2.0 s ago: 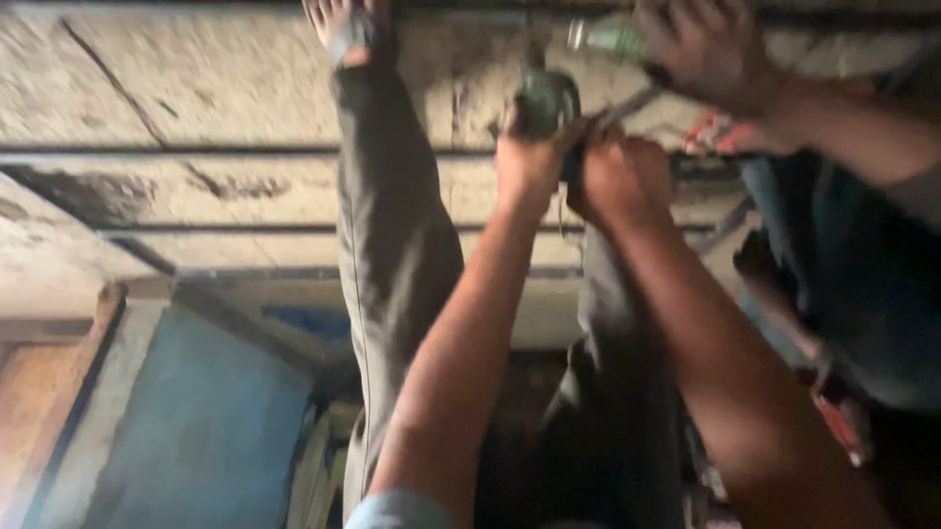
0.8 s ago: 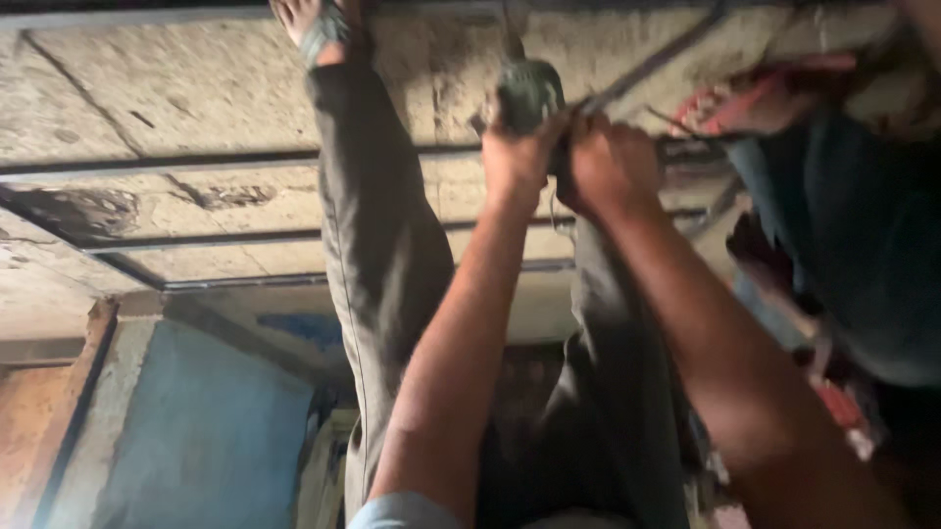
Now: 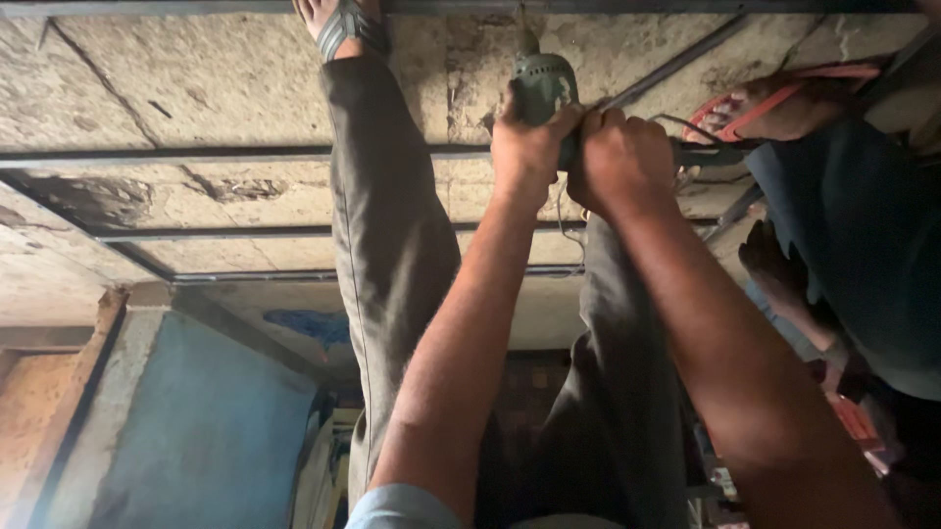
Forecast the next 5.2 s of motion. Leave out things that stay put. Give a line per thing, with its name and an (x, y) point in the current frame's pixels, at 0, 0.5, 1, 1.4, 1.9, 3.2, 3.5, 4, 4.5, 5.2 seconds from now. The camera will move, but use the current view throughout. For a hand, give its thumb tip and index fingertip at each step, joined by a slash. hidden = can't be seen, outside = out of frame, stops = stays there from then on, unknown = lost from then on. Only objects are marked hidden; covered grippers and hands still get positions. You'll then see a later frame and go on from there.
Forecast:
green electric drill: (543, 91) (532, 95) (537, 104) (569, 121) (556, 212) (446, 329) (377, 367) (355, 352) (337, 393) (403, 306)
left hand: (575, 105)/(533, 84) (566, 103)/(545, 88) (570, 108)/(541, 93) (591, 118)/(578, 126) (555, 125)/(569, 153) (553, 212)/(524, 196) (514, 51)/(485, 24) outside outside (186, 128)/(137, 74)
right hand: (590, 151)/(595, 128) (586, 143)/(589, 113) (579, 159)/(584, 140) (579, 220)/(608, 178) (555, 285)/(589, 238) (418, 370)/(441, 355) (341, 395)/(351, 400) (323, 370)/(329, 371) (338, 372)/(338, 375) (387, 336)/(387, 338)

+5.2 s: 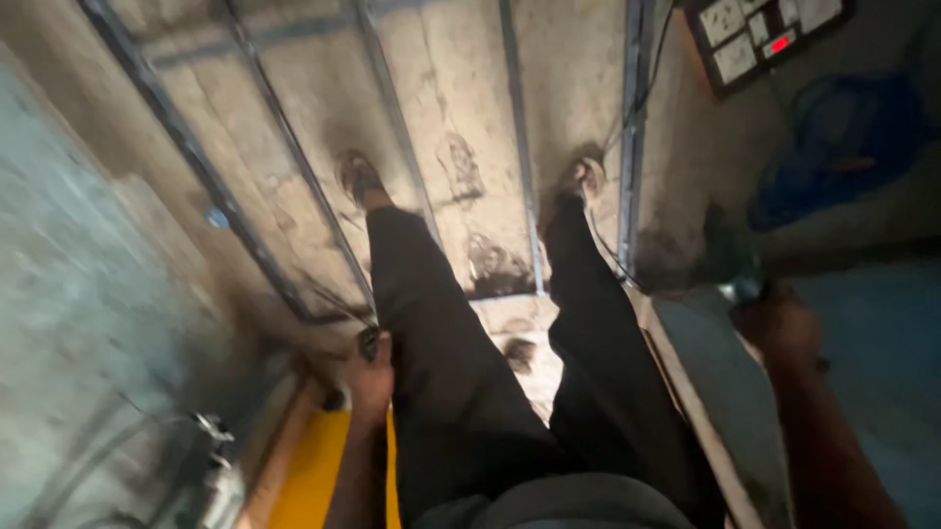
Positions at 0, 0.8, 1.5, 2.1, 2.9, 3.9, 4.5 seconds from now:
green electric drill: (732, 257) (680, 196) (565, 138) (583, 139) (594, 143) (582, 142) (597, 136)
left hand: (383, 332)/(376, 328) (402, 348)/(397, 340) (493, 271)/(481, 263) (593, 146)/(585, 133) (600, 147)/(590, 139) (604, 142)/(575, 141) (617, 136)/(604, 131)
right hand: (743, 299)/(761, 298) (700, 242)/(696, 236) (599, 172)/(605, 147) (605, 182)/(614, 144) (627, 176)/(627, 150) (622, 171)/(627, 143) (626, 168)/(632, 138)

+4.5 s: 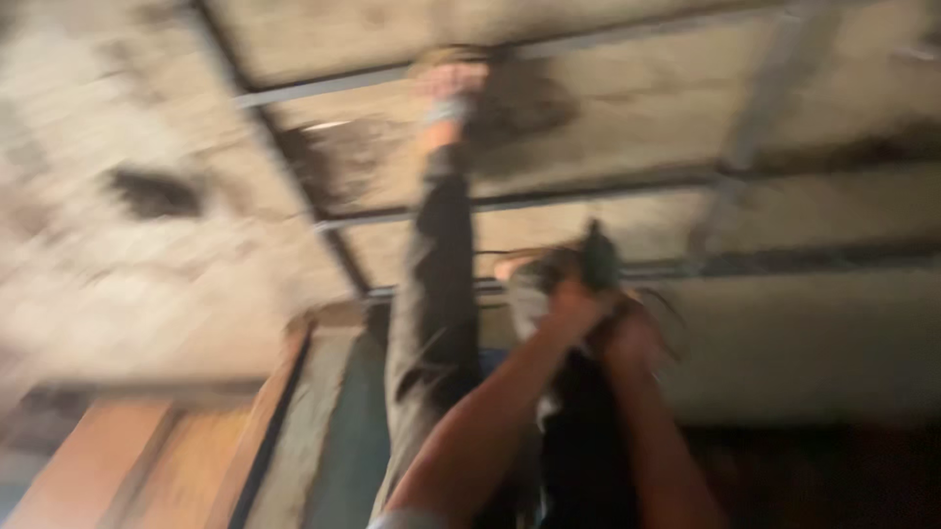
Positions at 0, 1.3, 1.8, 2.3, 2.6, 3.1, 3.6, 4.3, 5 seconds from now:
green electric drill: (598, 259) (591, 236) (597, 234) (599, 230) (599, 228) (580, 237) (567, 219) (553, 218) (572, 220)
left hand: (626, 290)/(599, 258) (594, 266)/(568, 236) (602, 255)/(571, 231) (599, 250)/(590, 230) (601, 249)/(575, 223) (583, 259)/(554, 217) (561, 246)/(532, 205) (539, 248)/(518, 205) (558, 233)/(548, 195)
right hand: (592, 312)/(616, 297) (589, 296)/(616, 283) (596, 293)/(624, 277) (603, 282)/(626, 266) (603, 286)/(626, 267) (579, 280)/(606, 262) (575, 268)/(585, 264) (569, 268)/(572, 273) (570, 264)/(581, 260)

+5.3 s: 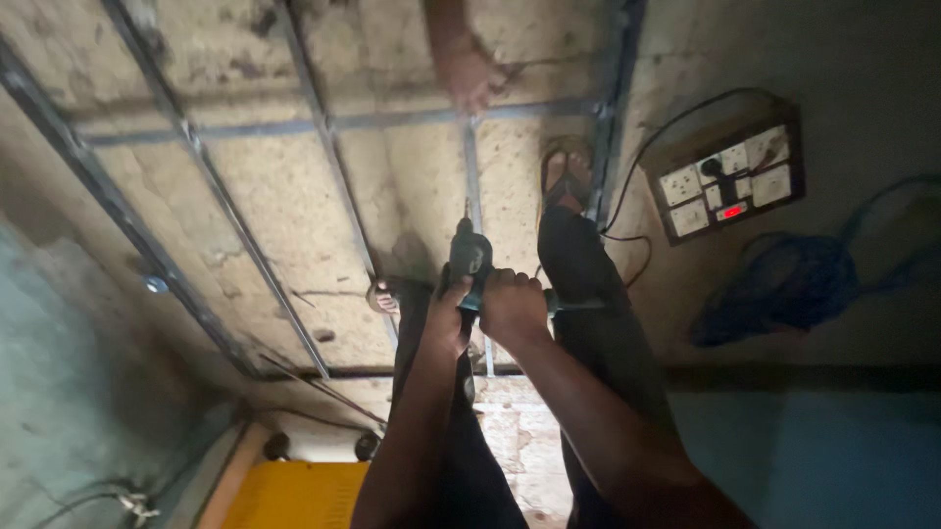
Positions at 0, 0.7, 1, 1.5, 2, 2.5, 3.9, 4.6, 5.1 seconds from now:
green electric drill: (469, 262) (498, 167) (491, 170) (491, 172) (491, 168) (494, 164) (484, 156) stops
left hand: (469, 281)/(461, 262) (517, 200)/(476, 179) (513, 199)/(477, 183) (514, 202)/(476, 186) (511, 201)/(474, 185) (521, 183)/(478, 164) (506, 180)/(486, 166) (498, 183)/(479, 155) (515, 160)/(482, 150)
right hand: (494, 305)/(498, 285) (520, 212)/(529, 205) (511, 212)/(518, 194) (509, 220)/(520, 195) (515, 221)/(520, 199) (513, 224)/(526, 205) (496, 209)/(513, 185) (485, 224)/(505, 210) (518, 197)/(506, 142)

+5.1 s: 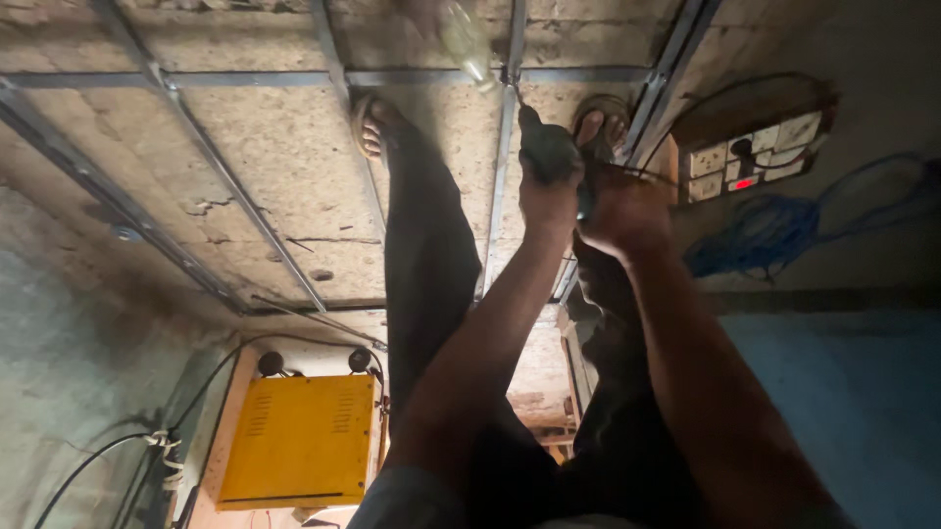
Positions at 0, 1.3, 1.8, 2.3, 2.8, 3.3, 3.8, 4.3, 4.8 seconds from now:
green electric drill: (548, 151) (520, 142) stops
left hand: (582, 154)/(537, 130) (539, 169)/(506, 141) (538, 168)/(514, 142) (551, 164)/(511, 131) (547, 170)/(524, 148) (550, 162)/(517, 129) (552, 165)/(517, 130) (550, 158)/(495, 135) (546, 159)/(523, 129)
right hand: (591, 206)/(587, 150) (555, 210)/(558, 189) (555, 206)/(558, 186) (544, 213)/(564, 187) (544, 201)/(560, 193) (536, 207)/(557, 186) (533, 200)/(561, 178) (534, 215)/(563, 179) (528, 214)/(559, 176)

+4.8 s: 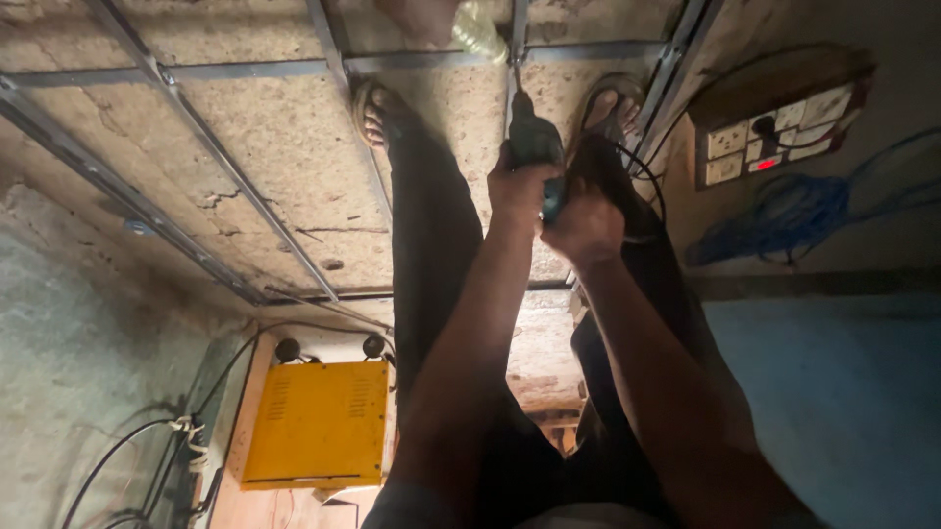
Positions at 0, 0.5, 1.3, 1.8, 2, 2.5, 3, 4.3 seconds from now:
green electric drill: (534, 144) (534, 146) (537, 139) (539, 138) (539, 138) (535, 136) (533, 134) (563, 138)
left hand: (558, 165)/(533, 133) (560, 162)/(533, 133) (561, 164)/(531, 132) (561, 165)/(516, 133) (563, 166)/(517, 131) (563, 159)/(518, 128) (559, 159)/(526, 130) (594, 170)/(547, 128)
right hand: (540, 222)/(572, 182) (546, 216)/(574, 178) (540, 213)/(571, 190) (539, 202)/(570, 190) (533, 203)/(569, 189) (538, 204)/(570, 175) (543, 202)/(564, 173) (549, 208)/(580, 191)

